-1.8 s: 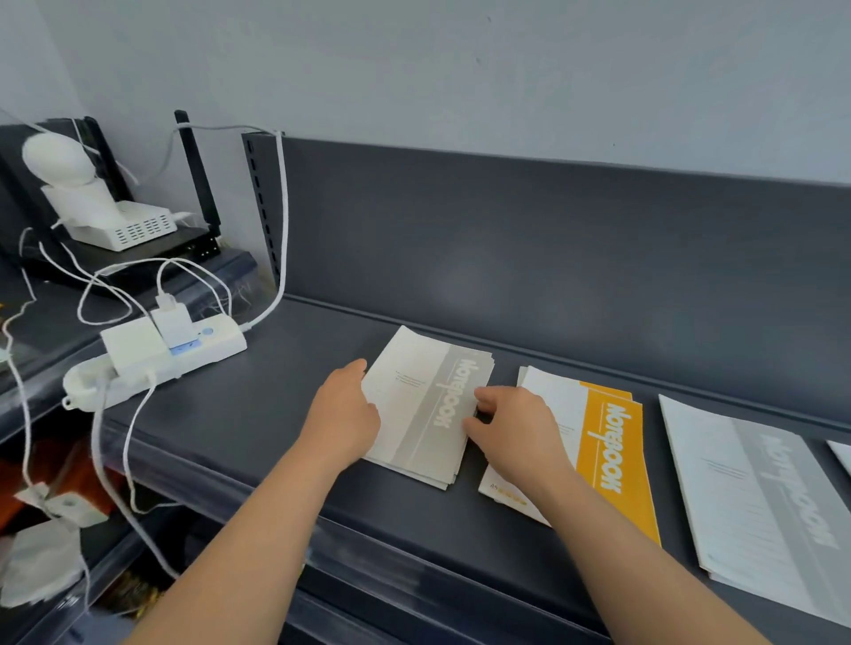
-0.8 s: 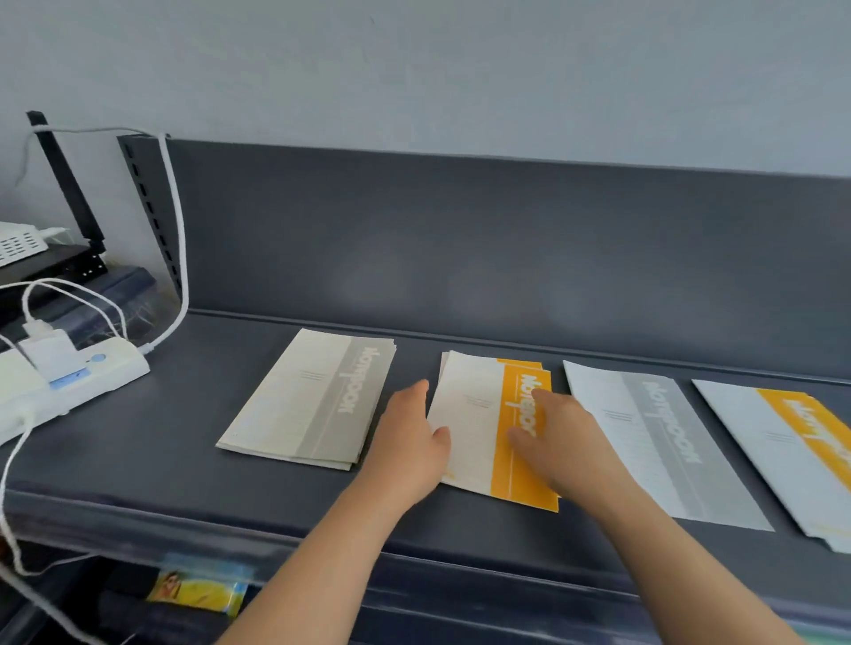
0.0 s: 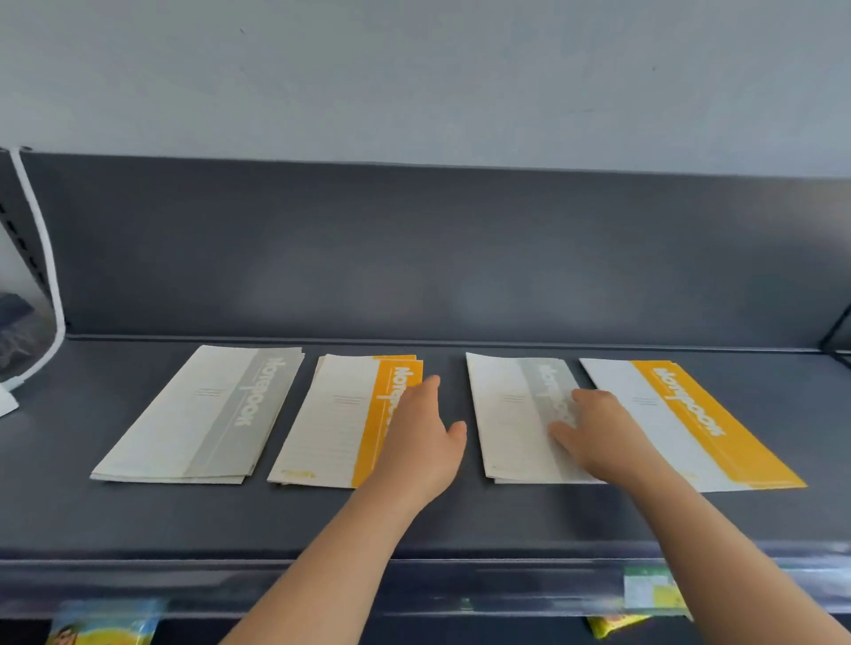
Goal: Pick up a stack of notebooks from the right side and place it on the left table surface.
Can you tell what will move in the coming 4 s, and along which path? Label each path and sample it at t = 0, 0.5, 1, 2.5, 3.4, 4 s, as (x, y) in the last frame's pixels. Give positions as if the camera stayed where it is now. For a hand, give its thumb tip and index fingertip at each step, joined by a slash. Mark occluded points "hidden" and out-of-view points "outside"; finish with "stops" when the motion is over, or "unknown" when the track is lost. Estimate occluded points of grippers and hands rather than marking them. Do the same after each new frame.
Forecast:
gray and white notebook stack: (532, 416) (512, 414) (505, 408) stops
left hand: (460, 412)/(436, 365) (500, 399)/(485, 361) (655, 428)/(636, 391) outside outside outside
right hand: (554, 419)/(567, 403) (608, 394)/(612, 358) (723, 424)/(736, 428) outside outside outside

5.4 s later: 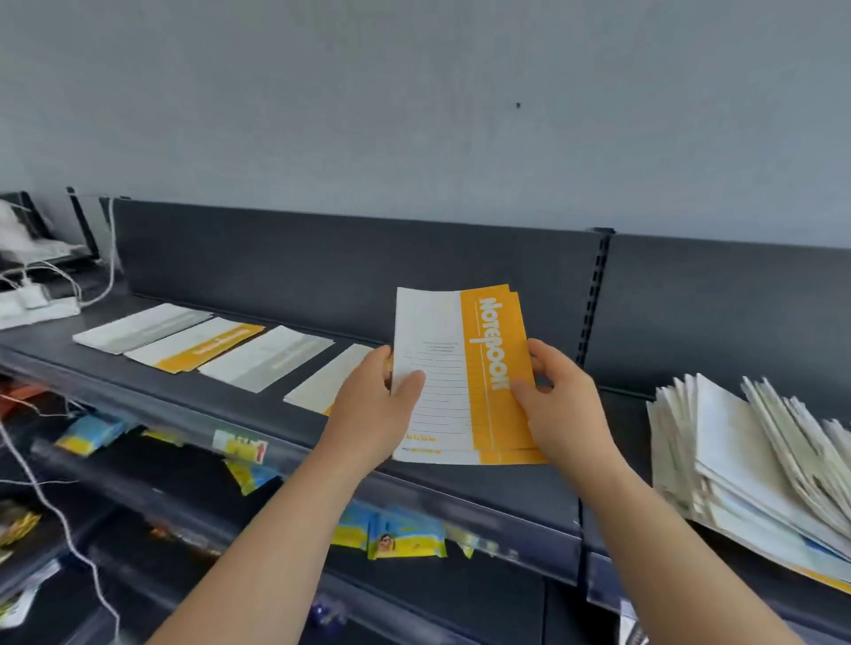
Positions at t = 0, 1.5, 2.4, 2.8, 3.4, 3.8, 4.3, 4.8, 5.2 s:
orange and white notebook bundle: (463, 376) (210, 341) stops
left hand: (418, 369)/(424, 354) (154, 330)/(174, 322) (185, 318)/(202, 316) (255, 345)/(277, 337) (462, 411)/(482, 398) (622, 402)/(635, 399) outside outside outside
right hand: (520, 366)/(520, 335) (214, 336)/(219, 341) (222, 333)/(244, 323) (290, 365)/(313, 356) (521, 457)/(552, 437) (726, 468)/(757, 450) outside outside outside

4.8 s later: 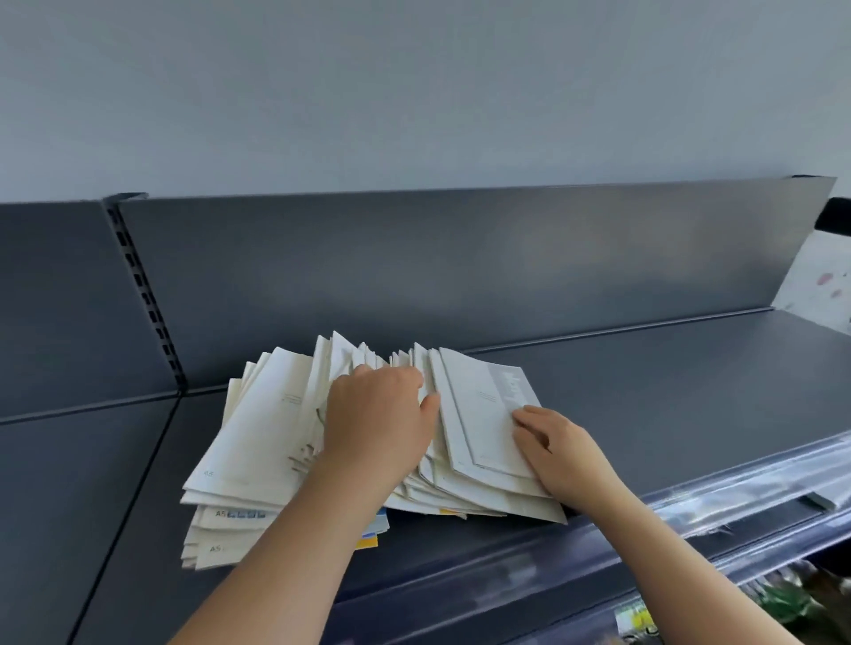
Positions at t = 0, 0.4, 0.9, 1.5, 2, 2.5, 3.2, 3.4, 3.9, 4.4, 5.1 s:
gray and white notebook bundle: (489, 412) (468, 423) (445, 400) (190, 406) outside outside outside outside outside outside outside
left hand: (434, 380)/(413, 405) (428, 405)/(419, 414) (402, 393)/(408, 355) (93, 467)/(114, 397) outside outside unknown
right hand: (523, 429)/(523, 435) (519, 431)/(518, 438) (494, 417)/(485, 406) (282, 407)/(246, 370) outside outside outside outside outside outside outside

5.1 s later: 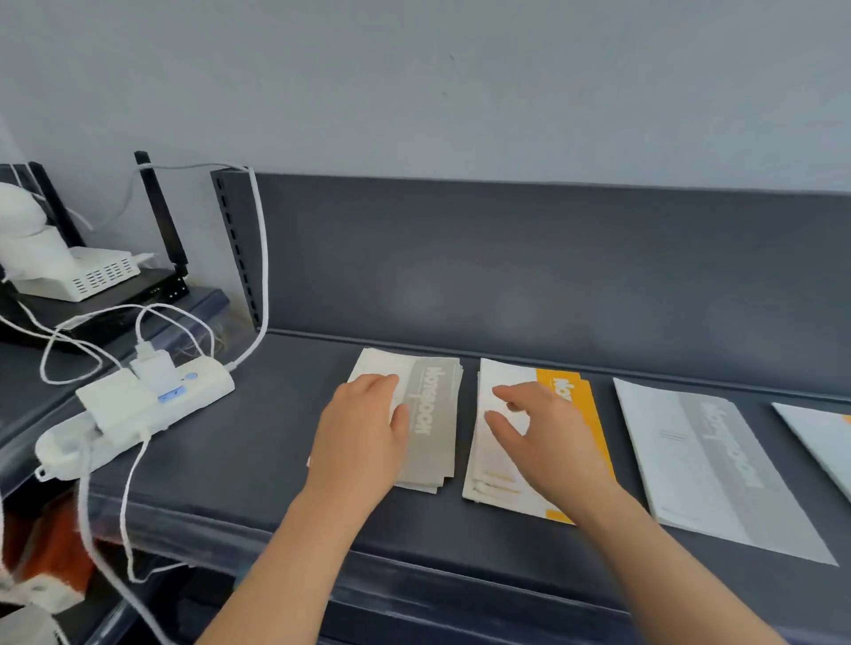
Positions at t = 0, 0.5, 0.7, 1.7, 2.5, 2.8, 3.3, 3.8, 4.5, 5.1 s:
left hand: (400, 395)/(396, 371) (629, 428)/(622, 397) (793, 471)/(777, 433) outside outside outside outside outside outside outside
right hand: (489, 408)/(490, 382) (738, 474)/(738, 436) outside outside outside outside outside outside outside outside

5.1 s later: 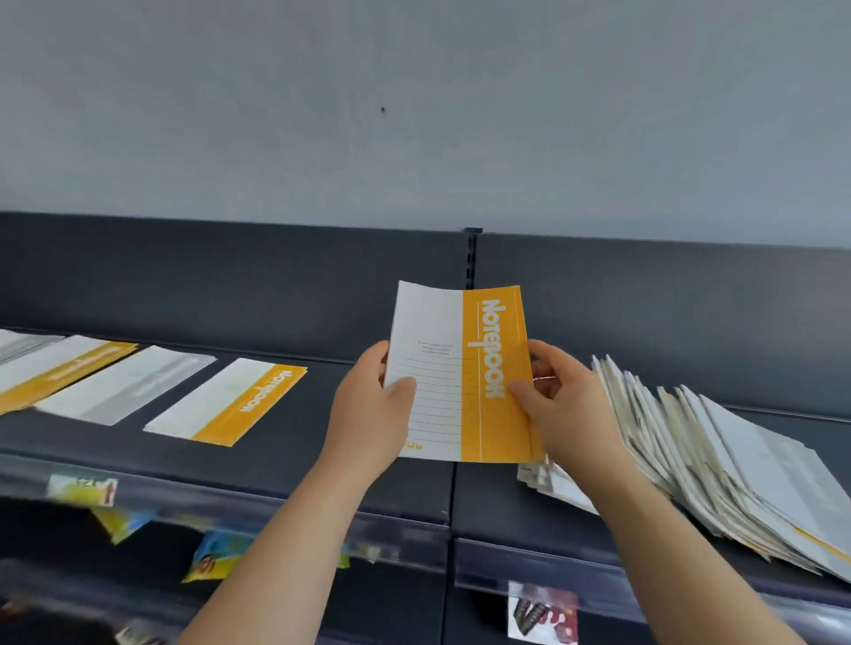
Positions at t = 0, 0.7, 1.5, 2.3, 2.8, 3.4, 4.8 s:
orange and white notebook bundle: (461, 372) (167, 415) (55, 364) (36, 369) stops
gray and white notebook bundle: (785, 472) (785, 472) (785, 472) (785, 472) (785, 472) (785, 472) (750, 463)
left hand: (404, 373)/(422, 353) (103, 427)/(123, 406) outside/(15, 362) (2, 350)/(19, 334) (80, 349)/(107, 336) (268, 398)/(292, 382) (716, 412)/(690, 434)
right hand: (515, 373)/(514, 341) (217, 400)/(228, 377) (91, 361)/(95, 354) (68, 357)/(83, 356) (134, 369)/(156, 358) (338, 439)/(360, 421) (801, 494)/(815, 522)

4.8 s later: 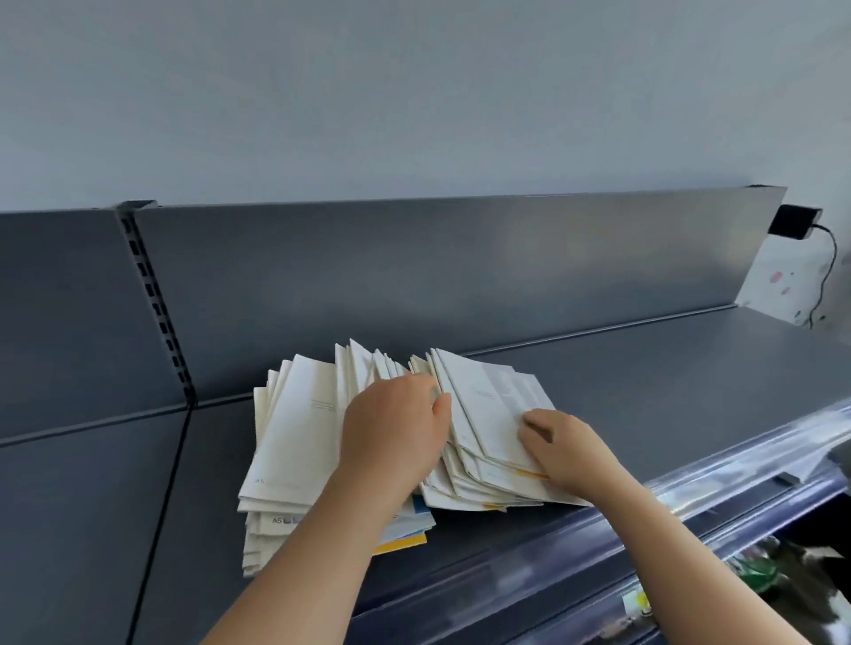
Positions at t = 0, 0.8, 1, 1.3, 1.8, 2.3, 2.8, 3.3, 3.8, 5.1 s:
gray and white notebook bundle: (492, 410) (508, 421) (500, 423) (495, 412) (321, 442) hidden hidden hidden outside hidden
left hand: (444, 385)/(426, 416) (440, 407)/(414, 391) (441, 417)/(424, 397) (423, 408)/(417, 379) (250, 464)/(281, 388) outside unknown
right hand: (526, 429)/(538, 450) (540, 441)/(497, 435) (536, 437)/(523, 444) (514, 426)/(501, 411) (390, 409)/(387, 366) outside outside outside outside outside

